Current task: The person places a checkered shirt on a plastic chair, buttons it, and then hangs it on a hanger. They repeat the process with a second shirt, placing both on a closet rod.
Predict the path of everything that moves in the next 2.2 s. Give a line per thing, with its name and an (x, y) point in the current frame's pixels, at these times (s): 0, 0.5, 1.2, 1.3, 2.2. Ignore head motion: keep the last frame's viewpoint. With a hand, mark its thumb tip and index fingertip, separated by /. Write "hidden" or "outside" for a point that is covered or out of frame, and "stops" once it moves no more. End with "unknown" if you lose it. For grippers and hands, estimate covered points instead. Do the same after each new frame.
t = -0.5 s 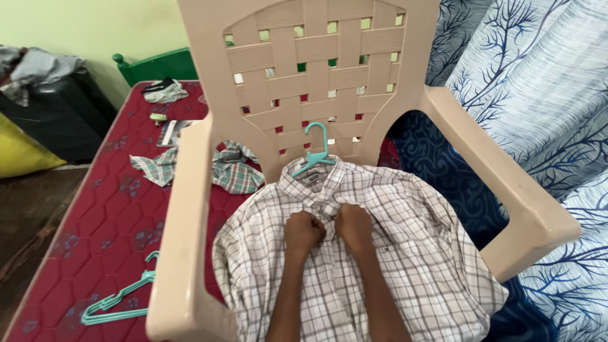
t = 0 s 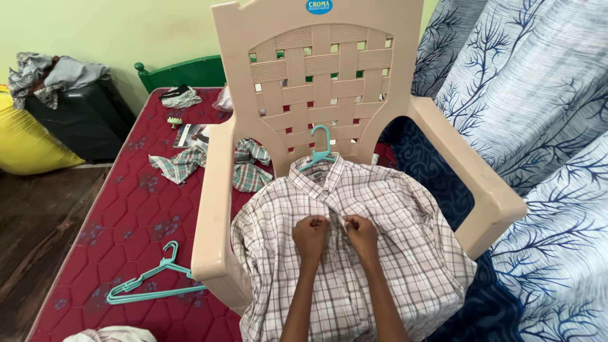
left hand: (326, 222)/(325, 222) (333, 230)/(333, 226) stops
right hand: (346, 222)/(344, 218) (343, 233)/(341, 227) (339, 234)/(340, 230) (338, 235)/(339, 230) (341, 229)/(338, 230)

